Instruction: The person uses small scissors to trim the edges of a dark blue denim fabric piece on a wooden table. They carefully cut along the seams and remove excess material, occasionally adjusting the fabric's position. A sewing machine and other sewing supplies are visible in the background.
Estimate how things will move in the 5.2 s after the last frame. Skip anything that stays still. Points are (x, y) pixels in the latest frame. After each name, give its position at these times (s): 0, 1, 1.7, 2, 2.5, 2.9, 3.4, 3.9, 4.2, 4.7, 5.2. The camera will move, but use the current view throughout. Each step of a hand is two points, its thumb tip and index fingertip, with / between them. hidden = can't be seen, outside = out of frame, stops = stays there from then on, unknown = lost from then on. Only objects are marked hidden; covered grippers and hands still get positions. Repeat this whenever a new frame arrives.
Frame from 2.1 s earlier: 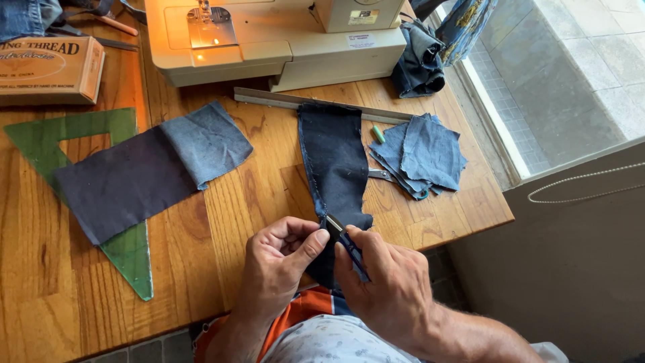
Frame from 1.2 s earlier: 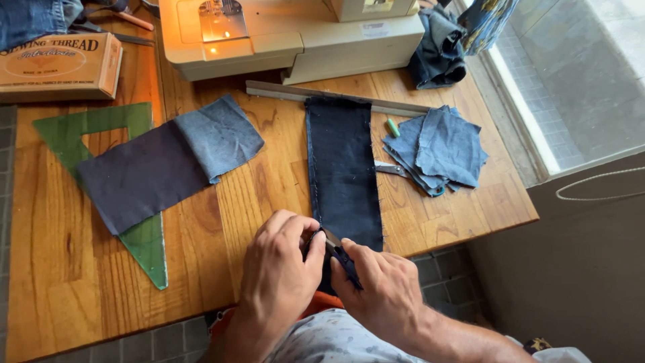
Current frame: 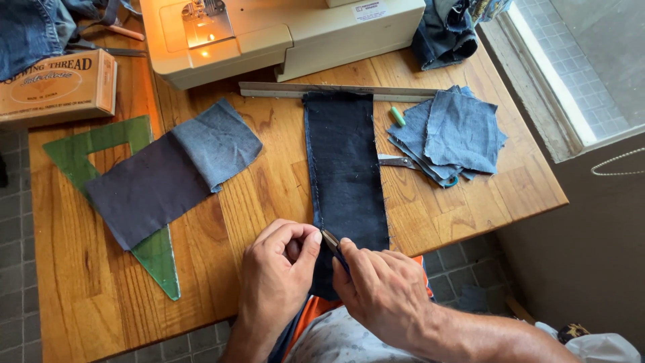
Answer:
small blue-handled thread snips: (338, 251) (336, 250) (345, 244) (349, 244) (353, 254) (354, 251) (353, 251) (356, 252) (352, 252) stops
right hand: (335, 262)/(343, 241) (335, 259)/(341, 243) (341, 255)/(349, 242) (350, 256)/(352, 247) (364, 267)/(357, 239) (352, 266)/(356, 237) (350, 260)/(351, 236) (355, 262)/(355, 240) (351, 262)/(350, 238) stops

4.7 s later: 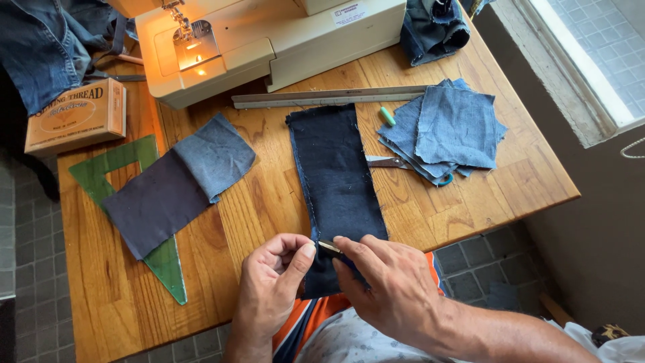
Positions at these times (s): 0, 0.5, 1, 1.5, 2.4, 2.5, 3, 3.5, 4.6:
small blue-handled thread snips: (340, 254) (338, 253) (341, 249) (345, 251) (333, 258) (333, 256) (328, 252) stops
left hand: (311, 247)/(316, 247) (313, 247)/(316, 247) (329, 239)/(314, 234) (312, 238)/(310, 247) (310, 245)/(309, 254) (310, 245)/(308, 254) (310, 245)/(310, 251) (308, 245)/(310, 250) (307, 241)/(307, 247)

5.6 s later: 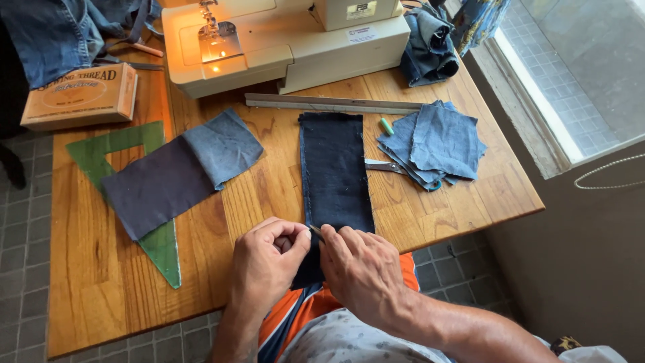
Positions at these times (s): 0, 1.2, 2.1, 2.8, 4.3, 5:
dark blue denim strip: (336, 199) (331, 201) (327, 202) (321, 203) (316, 206) (317, 205)
small blue-handled thread snips: (319, 235) (334, 249) (336, 252) (321, 252) (330, 257) (326, 254)
left hand: (307, 233)/(306, 239) (307, 241)/(306, 251) (298, 241)/(295, 252) (293, 244)/(292, 253) (287, 256)/(285, 266) (297, 252)/(294, 258)
right hand: (324, 245)/(324, 233) (326, 253)/(328, 237) (329, 257)/(329, 244) (317, 262)/(318, 245) (324, 264)/(326, 255) (318, 258)/(319, 246)

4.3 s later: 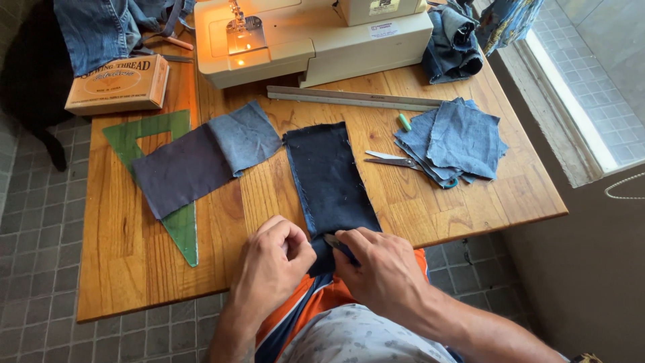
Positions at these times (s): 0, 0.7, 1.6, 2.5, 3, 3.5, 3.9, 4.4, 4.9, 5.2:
dark blue denim strip: (331, 197) (331, 197) (329, 196) (329, 197) (344, 201) (342, 202) (338, 205) stops
small blue-handled thread snips: (342, 247) (337, 244) (331, 243) (331, 242) (348, 245) (346, 232) (347, 246) (345, 249) stops
left hand: (300, 244)/(297, 253) (309, 241)/(307, 246) (300, 234)/(298, 242) (296, 234)/(295, 240) (307, 245)/(304, 253) (313, 239)/(309, 250) (310, 239)/(307, 251) (307, 241)/(303, 251) stops
right hand: (335, 254)/(338, 246) (330, 247)/(331, 236) (323, 245)/(321, 234) (322, 246)/(321, 233) (342, 251)/(344, 245) (338, 236)/(339, 226) (338, 253)/(334, 240) stops

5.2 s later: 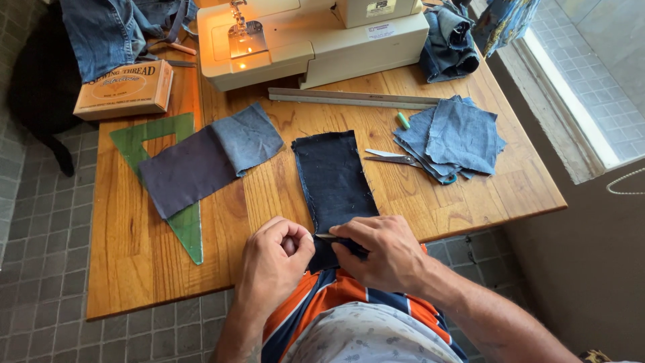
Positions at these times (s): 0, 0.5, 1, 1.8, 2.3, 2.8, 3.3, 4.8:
small blue-handled thread snips: (343, 242) (343, 242) (341, 241) (352, 239) (349, 228) (346, 233) (341, 233) (339, 235)
left hand: (306, 238)/(303, 249) (306, 238)/(301, 250) (304, 241)/(300, 251) (331, 232)/(321, 234) (315, 234)/(319, 239) (310, 233)/(312, 242) (303, 229)/(301, 237) (303, 228)/(302, 236)

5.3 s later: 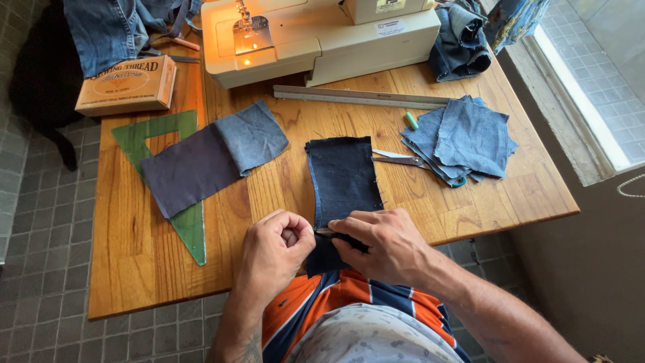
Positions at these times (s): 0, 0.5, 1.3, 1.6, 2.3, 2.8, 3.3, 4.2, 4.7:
dark blue denim strip: (348, 203) (348, 202) (347, 203) (346, 203) (345, 206) (342, 206) (330, 199) (346, 201) (345, 201)
right hand: (335, 241)/(329, 226) (336, 239)/(328, 226) (336, 239)/(330, 224) (335, 240)/(329, 224) (340, 248)/(332, 233) (335, 248)/(333, 239) (329, 235)/(334, 225) (331, 239)/(330, 228) (330, 238)/(328, 227)

